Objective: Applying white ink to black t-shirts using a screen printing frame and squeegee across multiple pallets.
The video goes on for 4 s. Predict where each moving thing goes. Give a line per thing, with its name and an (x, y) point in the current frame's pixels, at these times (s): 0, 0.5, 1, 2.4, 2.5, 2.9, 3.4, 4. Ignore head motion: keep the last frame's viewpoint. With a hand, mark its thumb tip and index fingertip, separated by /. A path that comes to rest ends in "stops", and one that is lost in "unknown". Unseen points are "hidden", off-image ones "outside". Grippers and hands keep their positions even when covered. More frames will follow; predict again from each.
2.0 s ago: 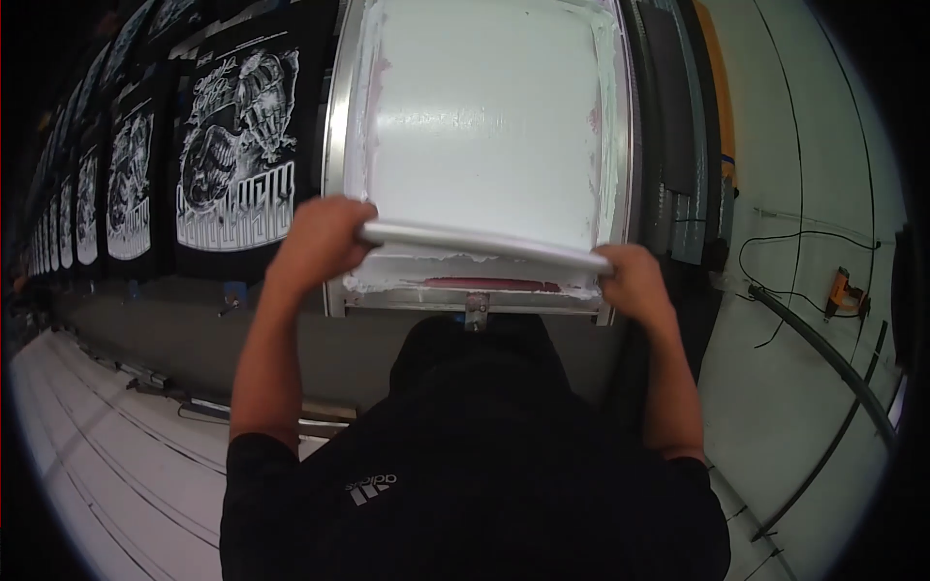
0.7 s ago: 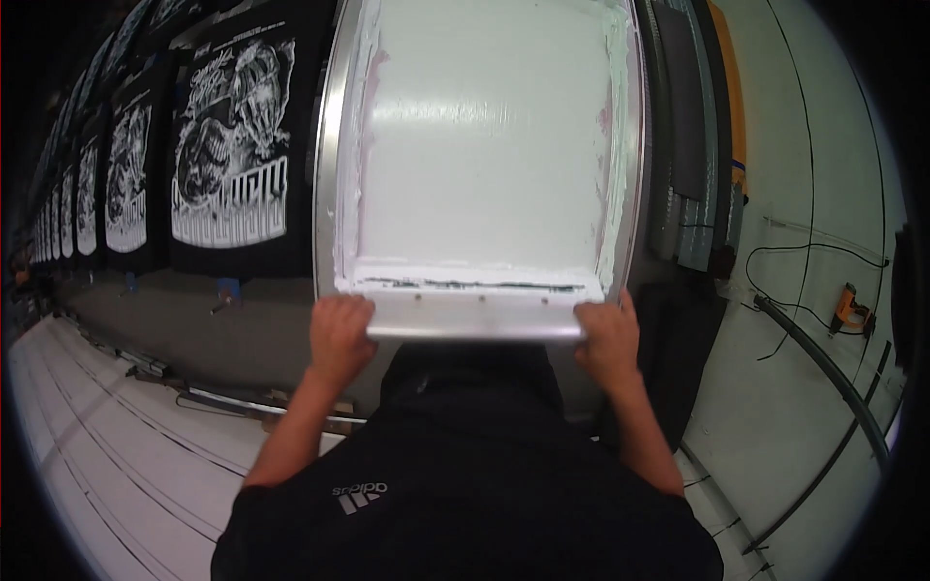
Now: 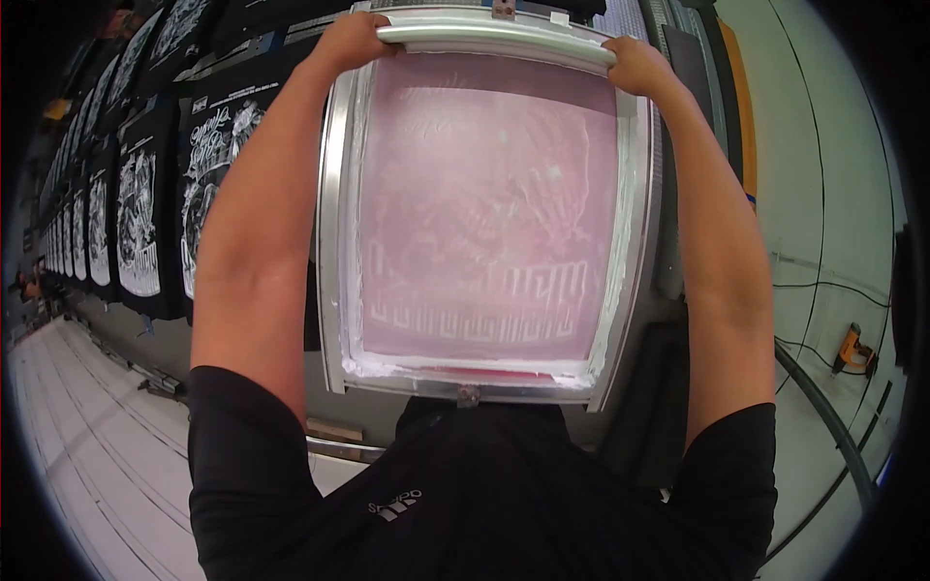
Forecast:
aluminum-handled squeegee: (496, 35) (474, 373) (484, 141) (496, 92) (508, 45) (501, 6) (475, 33) (472, 388)
left hand: (399, 55)/(387, 40) (367, 381)/(372, 365) (373, 154)/(379, 132) (394, 95)/(392, 77) (404, 56)/(399, 38) (411, 194)/(406, 181) (477, 407)/(464, 415) (474, 391)/(462, 377)
right hand: (620, 72)/(605, 51) (591, 389)/(579, 367) (612, 181)/(600, 151) (616, 131)/(605, 106) (619, 85)/(605, 66) (621, 39)/(604, 22) (572, 56)/(550, 39) (533, 405)/(520, 388)

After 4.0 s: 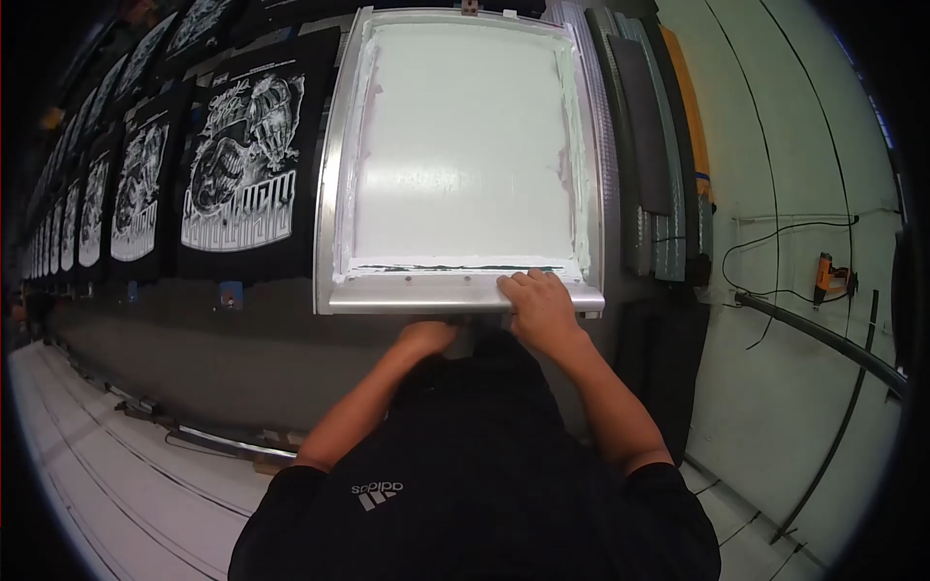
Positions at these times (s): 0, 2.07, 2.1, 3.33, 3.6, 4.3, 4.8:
aluminum-handled squeegee: (459, 292) outside outside outside outside outside outside
aluminum screen printing frame: (464, 148) outside outside outside outside outside outside
left hand: (461, 323)/(447, 320) outside outside outside outside outside outside
right hand: (521, 304)/(506, 287) outside outside outside outside stops

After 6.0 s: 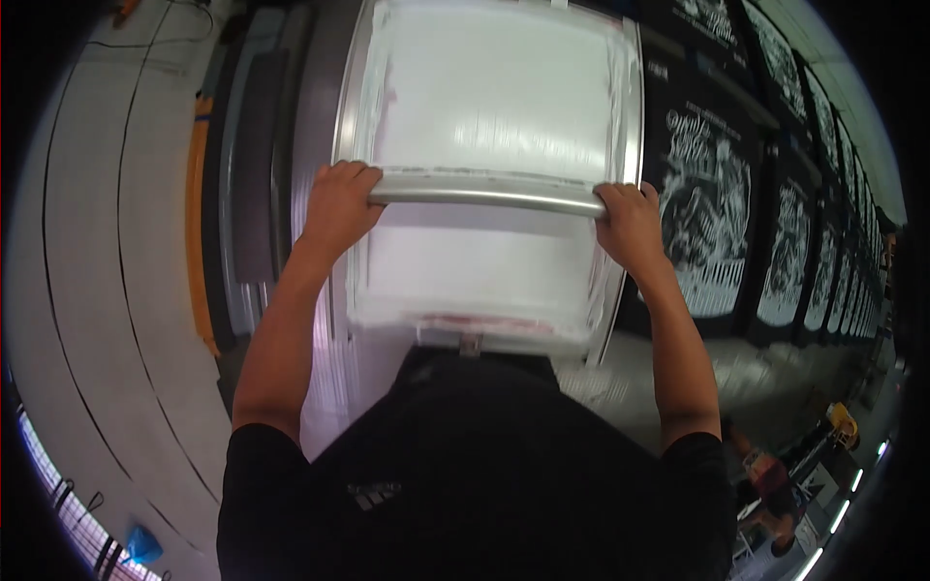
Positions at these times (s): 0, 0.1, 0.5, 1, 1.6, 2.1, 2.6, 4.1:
aluminum-handled squeegee: (490, 189) (480, 269) (475, 335) (496, 116) (476, 298) (482, 282) (508, 19) outside
left hand: (373, 200)/(378, 176) (365, 273)/(368, 251) (375, 343)/(378, 327) (388, 125)/(396, 100) (360, 294)/(363, 272) (375, 287)/(383, 263) (414, 31)/(411, 14) (409, 11)/outside
right hand: (608, 214)/(600, 196) (606, 288)/(595, 268) (582, 357)/(571, 336) (607, 152)/(596, 130) (599, 311)/(586, 285) (585, 306)/(577, 280) (615, 55)/(601, 38) (617, 24)/(601, 7)

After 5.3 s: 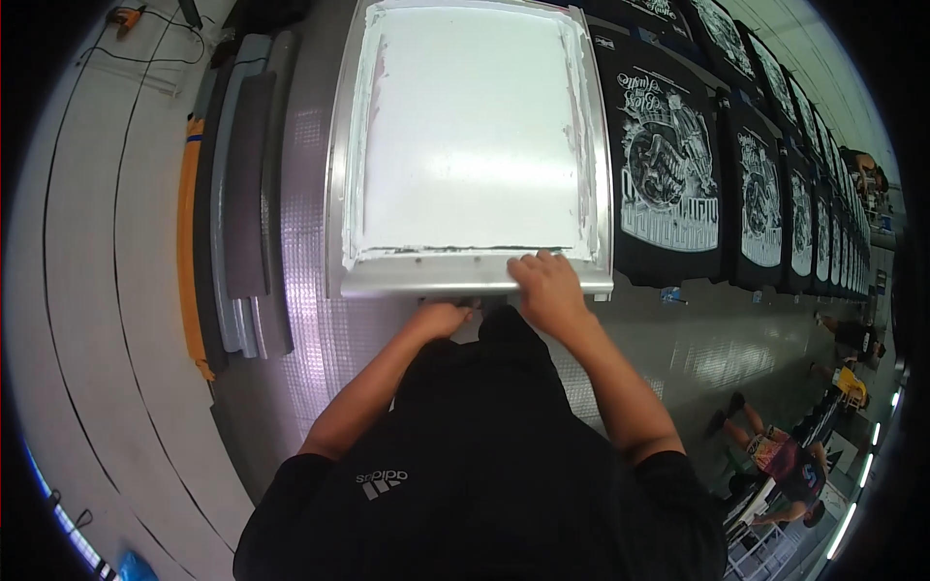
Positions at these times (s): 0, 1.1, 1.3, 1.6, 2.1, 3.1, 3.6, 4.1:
aluminum-handled squeegee: (477, 275) (602, 238) (666, 248) (675, 246) (668, 228) (671, 79) (692, 237) (681, 286)
aluminum screen printing frame: (469, 134) (591, 143) (656, 164) (664, 165) stops
left hand: (476, 304)/(469, 313) (438, 231)/(431, 225) (553, 232)/(539, 224) (576, 232)/(558, 226) (567, 215)/(555, 209) (615, 68)/(616, 54) (633, 237)/(640, 218) (622, 288)/(631, 270)
right hand: (532, 281)/(518, 270) (691, 254)/(692, 242) (733, 266)/(734, 255) (738, 257)/(737, 245) (729, 248)/(728, 237) (715, 114)/(711, 104) (738, 250)/(734, 234) (725, 293)/(721, 278)

